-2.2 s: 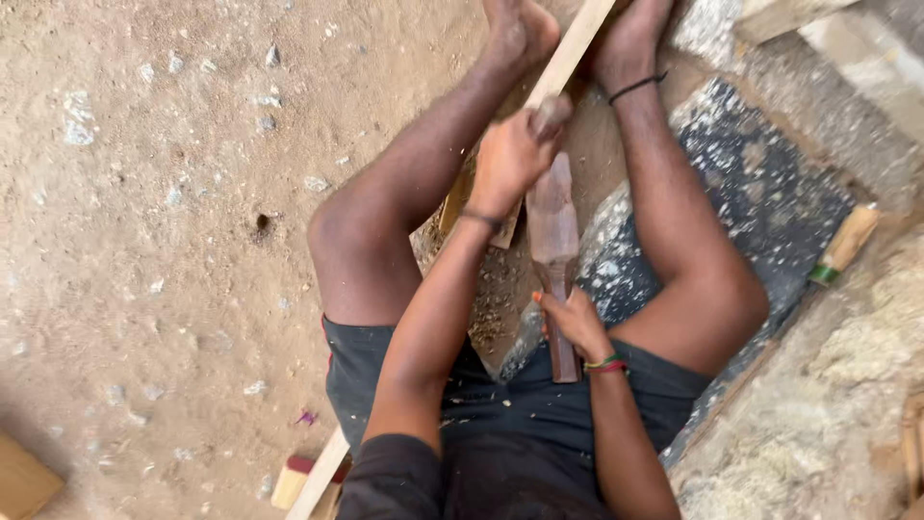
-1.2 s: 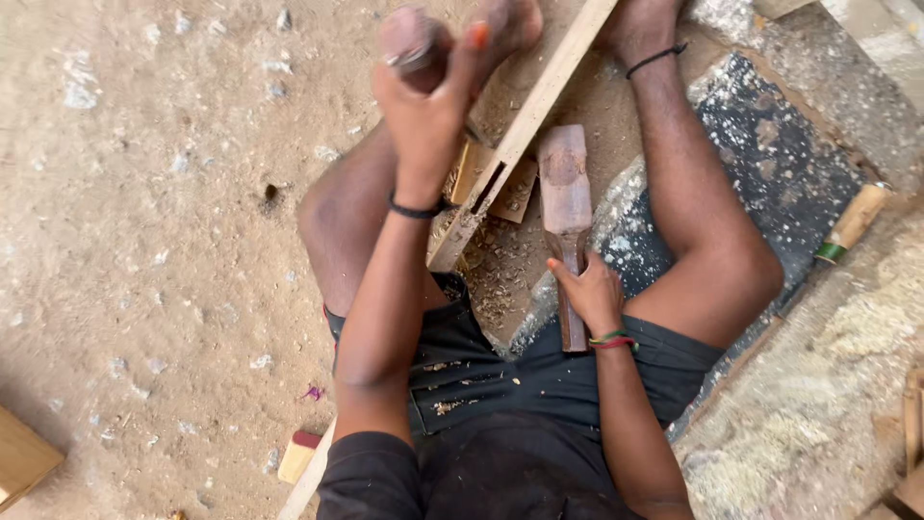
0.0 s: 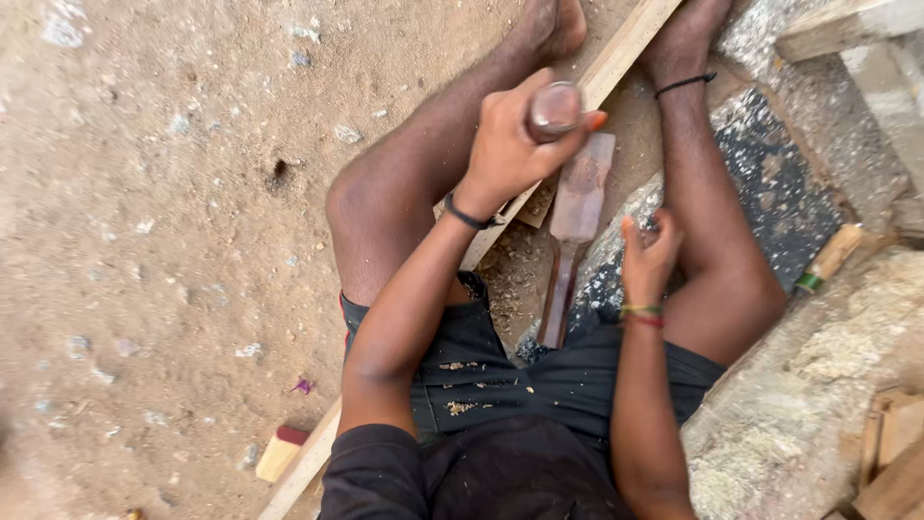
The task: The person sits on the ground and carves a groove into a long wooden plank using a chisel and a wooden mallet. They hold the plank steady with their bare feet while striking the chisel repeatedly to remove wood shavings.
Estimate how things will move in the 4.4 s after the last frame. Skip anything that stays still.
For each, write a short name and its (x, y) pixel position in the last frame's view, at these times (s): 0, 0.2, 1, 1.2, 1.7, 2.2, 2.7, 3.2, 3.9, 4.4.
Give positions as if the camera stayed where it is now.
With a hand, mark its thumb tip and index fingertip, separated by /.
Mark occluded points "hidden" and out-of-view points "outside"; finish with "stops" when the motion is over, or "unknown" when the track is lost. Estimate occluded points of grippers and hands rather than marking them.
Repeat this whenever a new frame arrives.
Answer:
chisel with dark wooden handle: (549, 118) (515, 108) (491, 102) (505, 103) (573, 111) (550, 165) (514, 135) (211, 358) (318, 402) (292, 409)
wooden mallet: (575, 224) (590, 221) (628, 182) (643, 163) (642, 296) (745, 381) (718, 366) (719, 381) (728, 400) (715, 377)
left hand: (598, 123)/(560, 117) (568, 107)/(543, 118) (536, 99)/(513, 102) (550, 99)/(529, 101) (589, 149)/(583, 90) (586, 188)/(560, 138) (549, 138)/(540, 119) (254, 333)/(221, 329) (348, 386)/(330, 386) (335, 377)/(333, 361)
right hand: (624, 221)/(652, 215) (563, 259)/(586, 261) (581, 274)/(573, 272) (609, 247)/(581, 247) (603, 320)/(605, 313) (664, 395)/(709, 375) (664, 385)/(683, 371) (656, 380)/(674, 363) (657, 374)/(674, 347) (650, 379)/(665, 367)

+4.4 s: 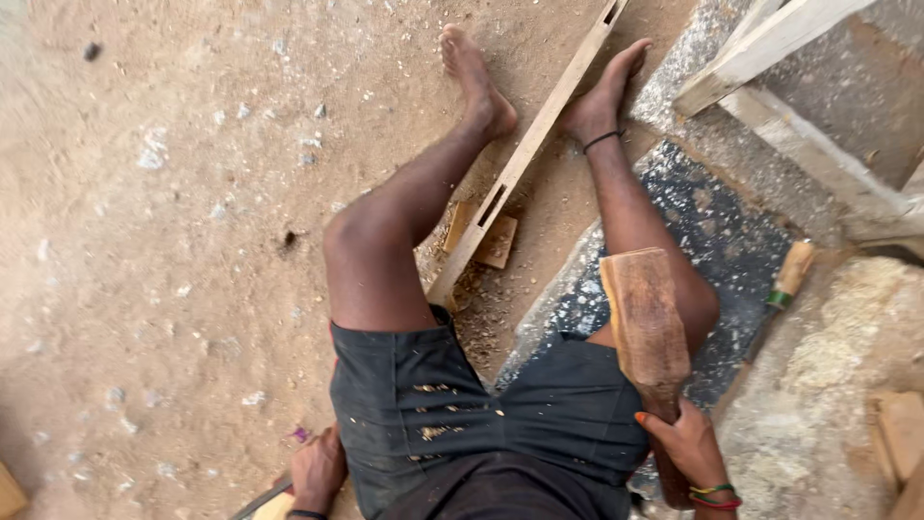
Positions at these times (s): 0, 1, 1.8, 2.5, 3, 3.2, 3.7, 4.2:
chisel with dark wooden handle: (296, 475) (507, 150) (507, 174) (553, 209) (546, 205) (558, 218) (544, 200) (539, 199)
wooden mallet: (650, 347) (688, 352) (699, 357) (698, 353) (835, 365) (894, 445) (915, 335) (629, 197)
left hand: (340, 441)/(339, 425) (551, 147)/(527, 150) (545, 176)/(520, 172) (574, 224)/(574, 200) (563, 216)/(568, 199) (574, 238)/(576, 218) (562, 219)/(562, 199) (561, 220)/(562, 196)
right hand: (642, 414)/(657, 403) (668, 418)/(672, 413) (675, 424)/(683, 423) (675, 426)/(681, 421) (725, 402)/(744, 401) (794, 407)/(853, 407) (921, 340)/outside (636, 258)/(671, 229)

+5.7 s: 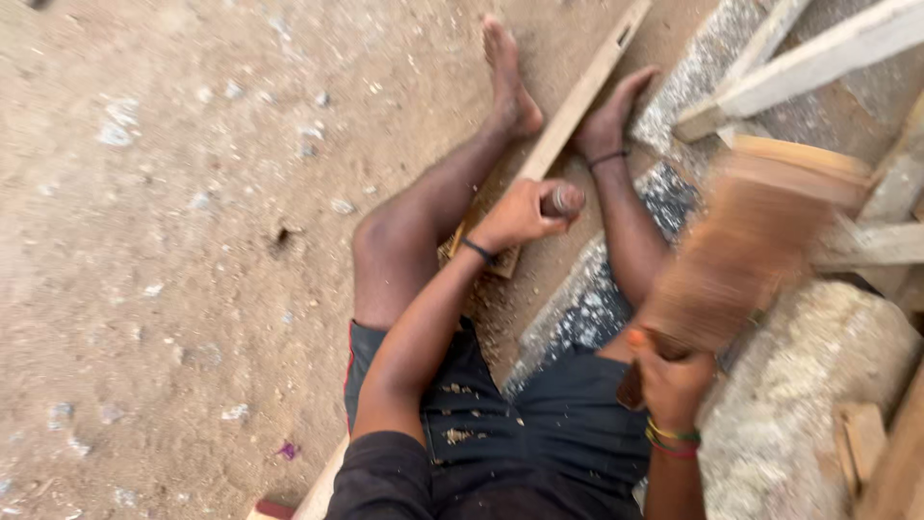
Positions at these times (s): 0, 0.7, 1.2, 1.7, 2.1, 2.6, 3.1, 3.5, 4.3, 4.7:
wooden mallet: (729, 260) (711, 264) (699, 267) (648, 230) (613, 205) (861, 372) (728, 284) (653, 234) (895, 282) (634, 257)
left hand: (573, 219)/(571, 203) (580, 219)/(576, 196) (586, 217)/(586, 196) (576, 212)/(568, 198) (568, 208)/(568, 191) (567, 218)/(554, 206) (569, 227)/(559, 213) (562, 225)/(566, 206) (565, 232)/(558, 219) (572, 253)/(573, 239)
right hand: (638, 326)/(669, 317) (650, 64)/(652, 55) (651, 336)/(675, 327) (652, 57)/(631, 50) (622, 253)/(659, 228) (705, 259)/(725, 256) (621, 67)/(649, 65) (630, 309)/(659, 312) (609, 91)/(647, 81) (633, 333)/(650, 328)

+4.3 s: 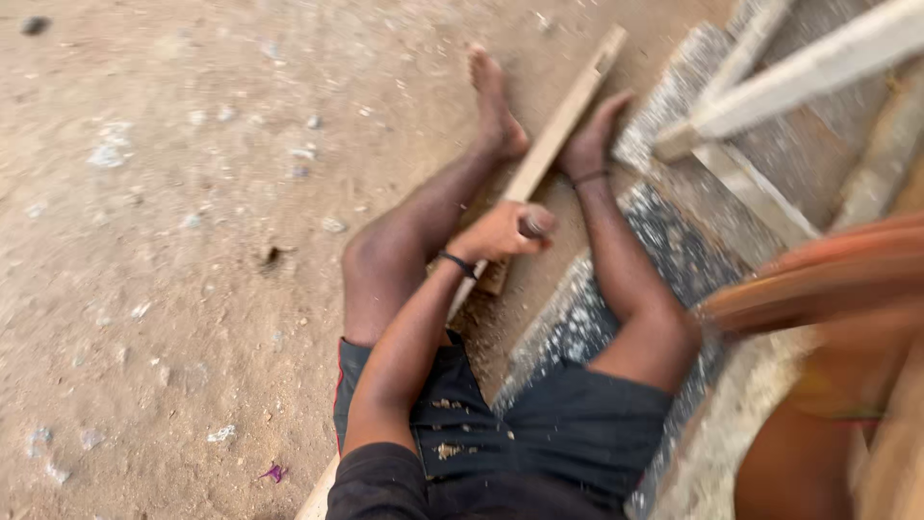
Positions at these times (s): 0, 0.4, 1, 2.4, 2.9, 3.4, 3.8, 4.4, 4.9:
chisel with dark wooden handle: (528, 225) (538, 232) (495, 298) (491, 292) (528, 272) (514, 195) (476, 173) (467, 175) (549, 238)
wooden mallet: (859, 289) (616, 267) (570, 309) (573, 288) (555, 307) (550, 306) (548, 305) (550, 307) (667, 263)
left hand: (547, 245)/(539, 232) (554, 265)/(555, 252) (513, 325)/(508, 309) (503, 320)/(500, 300) (550, 267)/(540, 252) (551, 188)/(537, 188) (498, 175)/(490, 183) (497, 177)/(484, 185) (562, 254)/(562, 236)
right hand: (586, 109)/(622, 99) (617, 342)/(633, 336) (554, 349)/(550, 357) (554, 328)/(550, 338) (536, 342)/(536, 352) (532, 341)/(535, 354) (540, 347)/(538, 350) (540, 348)/(541, 350) (622, 343)/(621, 332)

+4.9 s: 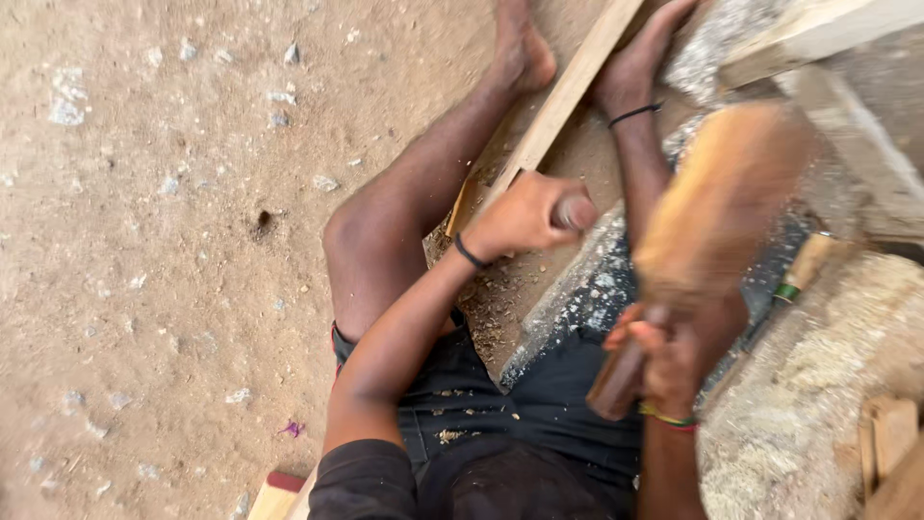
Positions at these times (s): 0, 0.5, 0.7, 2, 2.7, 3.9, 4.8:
chisel with dark wooden handle: (563, 214) (573, 204) (567, 211) (554, 211) hidden (505, 253) (574, 150)
wooden mallet: (700, 238) (900, 289) (659, 246) (749, 266) (634, 244) (551, 266) (548, 271)
left hand: (577, 234)/(578, 211) (590, 225)/(582, 202) (592, 223)/(580, 199) (572, 245)/(576, 226) (586, 237)/(591, 154) (531, 269)/(524, 251) (586, 161)/(582, 140)
right hand: (637, 324)/(638, 310) (725, 329)/(735, 332) (663, 338)/(697, 309) (666, 353)/(694, 365) (635, 337)/(686, 295) (533, 314)/(534, 316) (528, 309)/(529, 320)

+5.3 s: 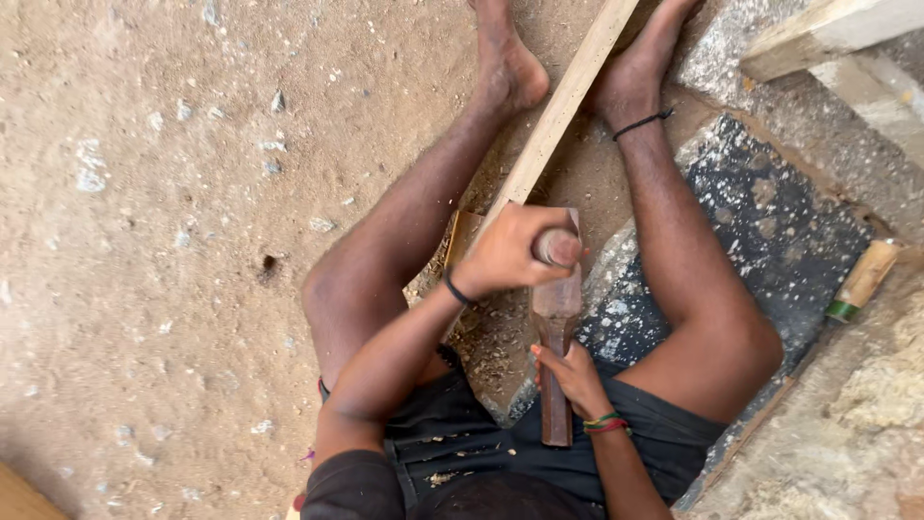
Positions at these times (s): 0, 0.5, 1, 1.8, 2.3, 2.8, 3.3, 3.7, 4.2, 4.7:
chisel with dark wooden handle: (549, 247) (383, 235) (379, 227) (470, 265) (499, 290) (541, 323) (539, 285) (523, 253) (550, 277) (532, 266)
wooden mallet: (556, 311) (548, 301) (548, 298) (550, 304) (550, 313) (547, 330) (558, 323) (679, 315) (852, 424) outside
left hand: (572, 258)/(563, 235) (429, 223)/(416, 223) (412, 233)/(402, 233) (507, 285)/(490, 266) (526, 311)/(514, 290) (559, 355)/(557, 323) (565, 318)/(563, 293) (558, 281)/(545, 258) (573, 307)/(573, 272) (564, 297)/(557, 258)
right hand: (535, 348)/(539, 356) (531, 348)/(534, 354) (531, 349)/(530, 352) (543, 360)/(540, 348) (538, 368)/(542, 356) (533, 371)/(542, 357) (545, 375)/(549, 357) (611, 423)/(627, 379) (690, 443)/(701, 435) (845, 511)/outside

